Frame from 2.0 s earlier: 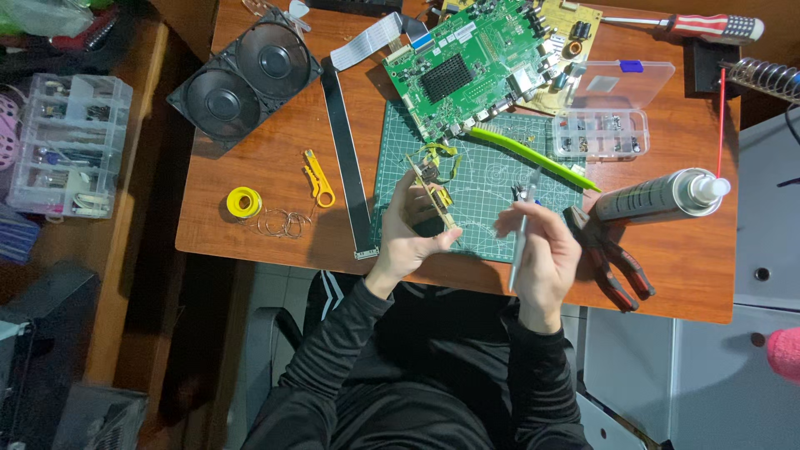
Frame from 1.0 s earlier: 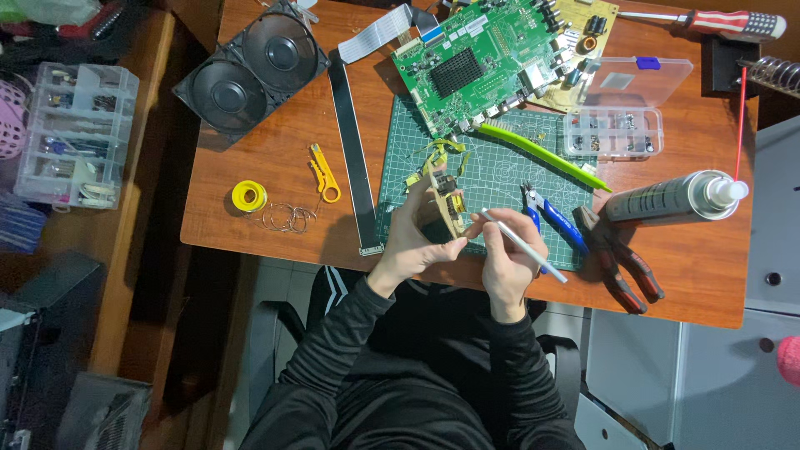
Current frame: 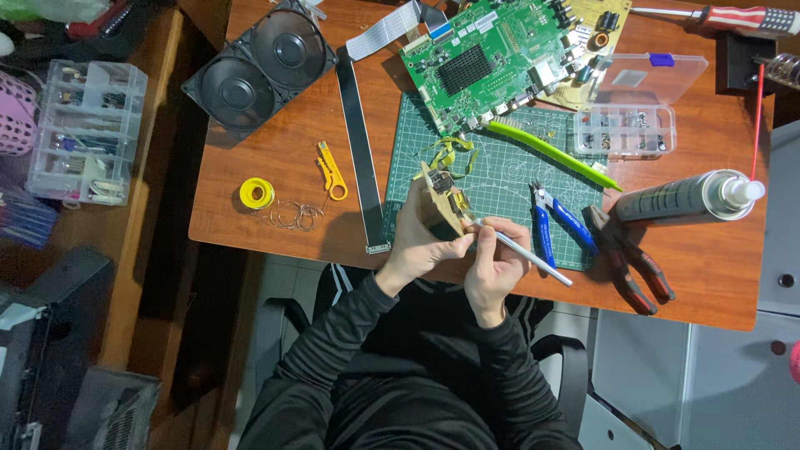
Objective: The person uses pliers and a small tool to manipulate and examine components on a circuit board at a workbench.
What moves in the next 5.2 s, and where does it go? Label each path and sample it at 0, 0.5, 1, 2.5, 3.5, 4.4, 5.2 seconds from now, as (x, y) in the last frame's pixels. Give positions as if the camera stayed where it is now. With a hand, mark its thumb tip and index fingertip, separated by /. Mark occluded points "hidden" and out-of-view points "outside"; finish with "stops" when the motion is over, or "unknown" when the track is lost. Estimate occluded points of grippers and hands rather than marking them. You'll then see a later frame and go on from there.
silver craft knife: (520, 250) (518, 249) (519, 235) (515, 234) (515, 236) (509, 238) (520, 240)
right hand: (488, 226)/(490, 223) (484, 223)/(485, 222) (489, 216)/(486, 212) (484, 213)/(484, 209) (487, 217)/(486, 211) (480, 216)/(479, 210) (490, 218)/(488, 212)

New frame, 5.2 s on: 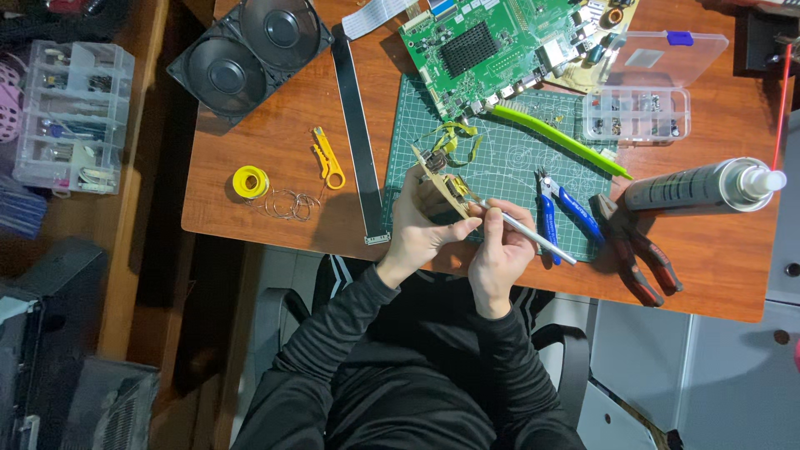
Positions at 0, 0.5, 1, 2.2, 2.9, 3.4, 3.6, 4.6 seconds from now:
left hand: (486, 225)/(447, 165) (483, 219)/(449, 161) (473, 219)/(447, 164) (477, 223)/(452, 170) (483, 228)/(454, 173) (485, 226)/(456, 173) (482, 224)/(453, 173) (465, 222)/(450, 175)

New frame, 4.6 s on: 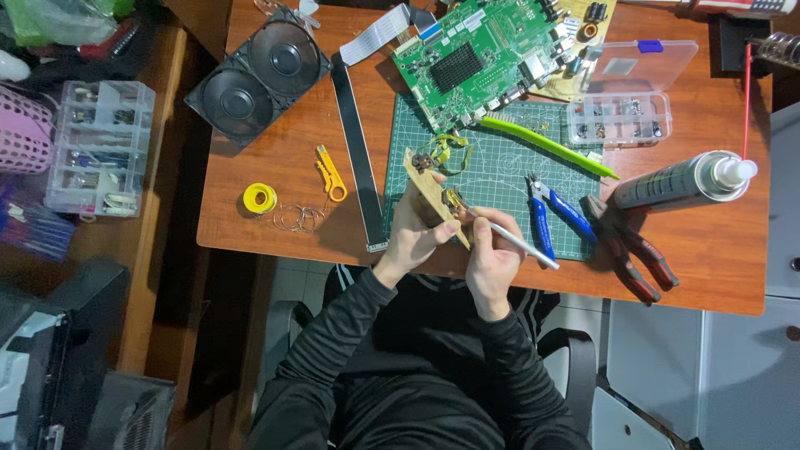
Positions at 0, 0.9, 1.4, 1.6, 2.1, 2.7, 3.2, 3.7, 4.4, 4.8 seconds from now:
small tan circuit board: (434, 195) (439, 200) (438, 201) (438, 202) (438, 202) (440, 203) (442, 204) (442, 205) (442, 207) (437, 213)
left hand: (457, 223)/(442, 181) (469, 235)/(447, 184) (469, 233)/(442, 182) (466, 233)/(441, 183) (469, 235)/(444, 182) (471, 237)/(445, 183) (474, 239)/(447, 183) stops
right hand: (483, 215)/(481, 209) (482, 216)/(481, 210) (489, 218)/(485, 214) (488, 218)/(485, 214) (490, 208)/(482, 207) (496, 218)/(487, 215) (496, 216)/(486, 214) (498, 220)/(489, 217) stops

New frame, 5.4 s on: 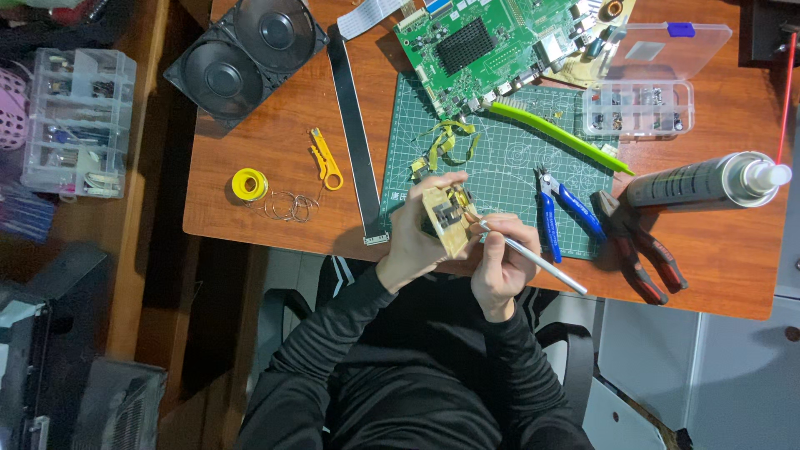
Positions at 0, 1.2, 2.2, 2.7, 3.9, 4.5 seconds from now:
small tan circuit board: (450, 219) (447, 234) (438, 236) (440, 244) stops
silver craft knife: (531, 256) (530, 255) (537, 248) (525, 231) (502, 210) (481, 205)
left hand: (485, 241)/(449, 183) (487, 242)/(449, 199) (482, 259)/(436, 203) (477, 255)/(440, 211) (473, 260)/(439, 208) (469, 264)/(439, 208)
right hand: (495, 232)/(491, 226) (493, 242)/(487, 235) (511, 242)/(504, 239) (503, 238)/(492, 237) (492, 226)/(485, 227) (494, 218)/(480, 224)

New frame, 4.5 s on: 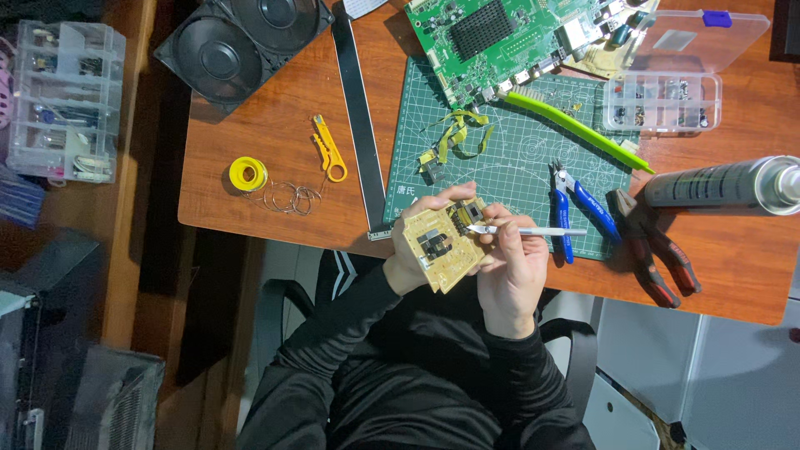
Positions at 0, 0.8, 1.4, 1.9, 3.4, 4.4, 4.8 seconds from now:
small tan circuit board: (446, 243) (448, 238) (450, 239) (464, 252) (461, 247) (459, 219) (458, 205)
silver craft knife: (526, 231) (536, 242) (513, 236) (491, 184) (491, 184) (491, 184) hidden
blue-handled flush cutters: (572, 201) (572, 201) (572, 201) (578, 207) (531, 252) (525, 242) (517, 235)
left hand: (478, 263)/(449, 204) (480, 264)/(445, 202) (490, 246)/(439, 198) (488, 245)/(460, 226) (458, 243)/(452, 228) (492, 237)/(456, 182) (487, 235)/(455, 168)
right hand: (511, 221)/(495, 226) (517, 219)/(502, 224) (519, 192)/(505, 192) (538, 226)/(566, 220) (510, 274)/(524, 261) (505, 250)/(518, 248) (498, 236)/(511, 234)

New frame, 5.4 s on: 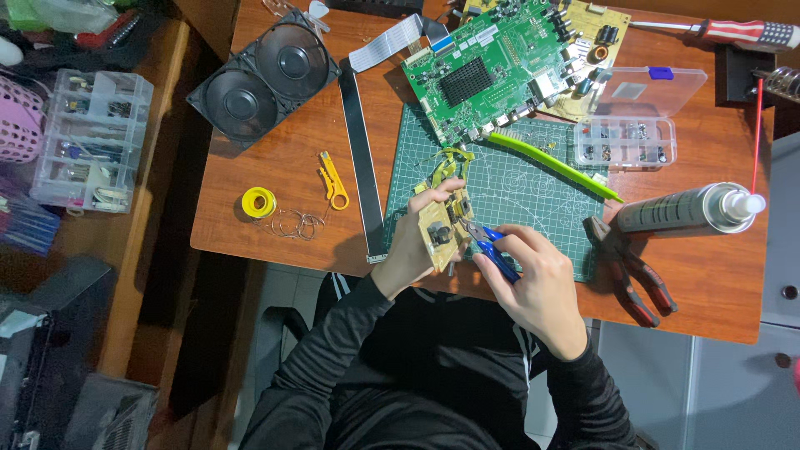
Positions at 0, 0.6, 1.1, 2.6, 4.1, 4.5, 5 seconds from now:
small tan circuit board: (445, 229) (449, 240) (452, 241) (448, 238) (451, 249) (451, 245) (446, 245)
blue-handled flush cutters: (494, 247) (496, 252) (501, 255) (502, 259) (497, 266) (498, 264) (505, 270)
left hand: (473, 241)/(444, 197) (478, 239)/(460, 208) (478, 244)/(461, 213) (475, 265)/(447, 207) (475, 254)/(452, 218) (478, 252)/(450, 213) (480, 253)/(445, 213)
right hand: (480, 256)/(494, 255) (481, 259)/(497, 262) (486, 261)/(509, 275) (486, 268)/(499, 275) (488, 272)/(508, 284) (497, 265)/(516, 287) (494, 273)/(511, 283)

